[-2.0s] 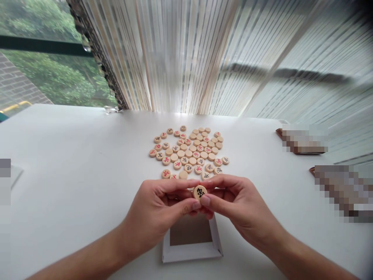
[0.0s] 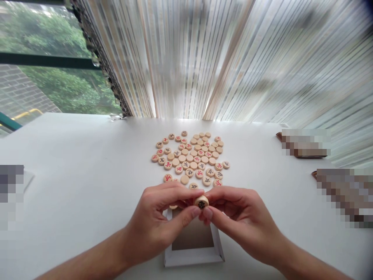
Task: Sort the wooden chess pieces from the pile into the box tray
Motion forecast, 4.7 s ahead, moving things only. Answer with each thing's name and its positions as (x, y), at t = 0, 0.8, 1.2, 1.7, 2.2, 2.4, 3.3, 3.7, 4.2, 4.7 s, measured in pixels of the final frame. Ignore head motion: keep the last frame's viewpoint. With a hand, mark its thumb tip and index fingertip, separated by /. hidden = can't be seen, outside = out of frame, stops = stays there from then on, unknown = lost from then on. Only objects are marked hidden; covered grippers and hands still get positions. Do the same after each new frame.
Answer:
round wooden chess piece with black character: (202, 203) (203, 202) (201, 203) (207, 212) (204, 210) (205, 210) (206, 211) (212, 218) (210, 201) (207, 203)
left hand: (198, 209)/(207, 195) (201, 209)/(208, 196) (202, 216)/(204, 191) (204, 219)/(212, 208) (204, 219)/(210, 201) (204, 219)/(210, 204) (197, 209)/(206, 211) (199, 216)/(212, 217) (186, 197)/(198, 199) (187, 200)/(199, 203)
right hand: (198, 221)/(197, 207) (200, 212)/(196, 202) (200, 215)/(204, 225) (195, 234)/(207, 222) (204, 206)/(207, 222) (198, 225)/(206, 221) (206, 214)/(198, 211) (211, 230)/(208, 220) (213, 206)/(208, 203) (211, 207)/(206, 206)

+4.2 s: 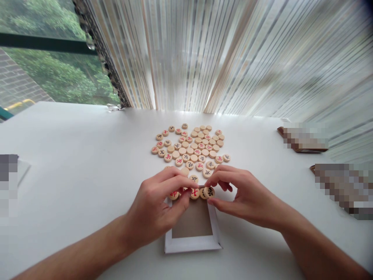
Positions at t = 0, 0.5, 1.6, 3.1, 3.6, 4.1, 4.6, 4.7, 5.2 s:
round wooden chess piece with red character: (207, 137) (207, 137) (207, 137) (207, 137) (207, 137) (205, 136) (207, 137) (207, 136) (193, 149)
left hand: (187, 188)/(199, 189) (187, 190)/(200, 194) (187, 190)/(199, 193) (160, 151)/(162, 149) (159, 149)/(163, 149) (157, 149)/(162, 150) (159, 151)/(164, 151) (159, 150)/(164, 150) (183, 163)/(185, 161)
right hand: (212, 197)/(208, 194) (210, 198)/(206, 197) (211, 198)/(208, 197) (224, 154)/(224, 160) (217, 148)/(216, 152) (204, 136)/(207, 138) (205, 138)/(209, 140) (205, 135)/(210, 138) (194, 154)/(187, 150)

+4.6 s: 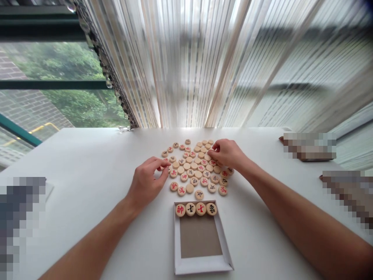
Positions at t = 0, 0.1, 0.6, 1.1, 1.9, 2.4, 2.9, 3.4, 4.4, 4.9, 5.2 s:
round wooden chess piece with red character: (210, 152) (210, 151) (197, 166) (200, 199) (199, 206) (198, 206) (197, 202) (202, 210) (201, 214) (204, 213) (201, 216)
left hand: (166, 168)/(171, 167) (166, 168)/(171, 167) (189, 180)/(190, 177) (205, 196)/(202, 203) (201, 209)/(203, 203) (202, 208)/(205, 201) (204, 213)/(207, 190) (203, 219)/(208, 203) (203, 223)/(205, 208) (204, 225)/(210, 211) (204, 228)/(209, 213)
right hand: (209, 152)/(213, 153) (209, 149)/(213, 152) (198, 171)/(191, 166) (201, 203)/(194, 191) (195, 218)/(197, 206) (195, 216)/(197, 206) (200, 209)/(192, 197) (194, 230)/(199, 212) (197, 244)/(200, 216) (194, 232)/(205, 225) (194, 231)/(200, 226)

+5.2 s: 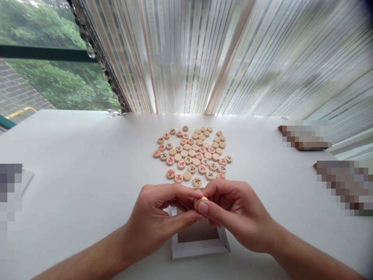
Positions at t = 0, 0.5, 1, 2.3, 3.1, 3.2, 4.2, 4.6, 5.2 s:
round wooden chess piece with red character: (202, 203) (200, 201) (199, 190) (201, 199) (200, 201) (200, 201) stops
left hand: (203, 215)/(209, 200) (200, 212)/(206, 197) (198, 199)/(200, 184) (202, 211)/(205, 193) (203, 213)/(209, 196) (203, 212)/(207, 197) (204, 215)/(208, 199) (203, 211)/(205, 196) (191, 203)/(202, 206)
right hand: (193, 219)/(199, 213) (196, 214)/(190, 207) (200, 201)/(199, 181) (192, 218)/(201, 211) (197, 205)/(205, 210) (194, 219)/(203, 210) (194, 213)/(206, 216) (196, 220)/(204, 210) (199, 212)/(198, 205)

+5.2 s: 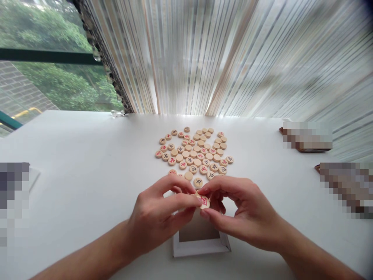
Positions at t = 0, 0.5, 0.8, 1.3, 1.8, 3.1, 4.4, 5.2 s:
round wooden chess piece with red character: (203, 202) (195, 211) (185, 222) (180, 217) (179, 214) stops
round wooden chess piece with red character: (181, 135) (181, 135) (181, 135) (181, 135) (181, 135) (181, 135) (180, 135) (190, 166)
left hand: (192, 202)/(203, 205) (173, 170)/(179, 168) (177, 172)/(182, 169) (178, 172)/(183, 171) (179, 172)/(184, 171) (152, 147)/(156, 145) (158, 151)/(163, 151) (181, 171)/(183, 168)
right hand: (201, 211)/(200, 204) (198, 215)/(194, 212) (187, 223)/(185, 228) (183, 219)/(185, 227) (183, 216)/(183, 223) (201, 193)/(199, 201) (174, 134)/(176, 128) (188, 171)/(195, 164)

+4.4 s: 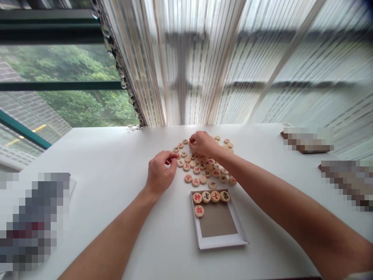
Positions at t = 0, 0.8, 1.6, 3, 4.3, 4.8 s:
round wooden chess piece with red character: (191, 143) (209, 168) (210, 175) stops
left hand: (175, 158)/(179, 158) (199, 174)/(200, 171) (208, 179)/(209, 178) (208, 181)/(214, 177) stops
right hand: (186, 142)/(187, 137) (207, 173)/(210, 167) (210, 181)/(211, 174) (210, 182)/(210, 174) (210, 189)/(210, 176) (212, 182)/(208, 173)

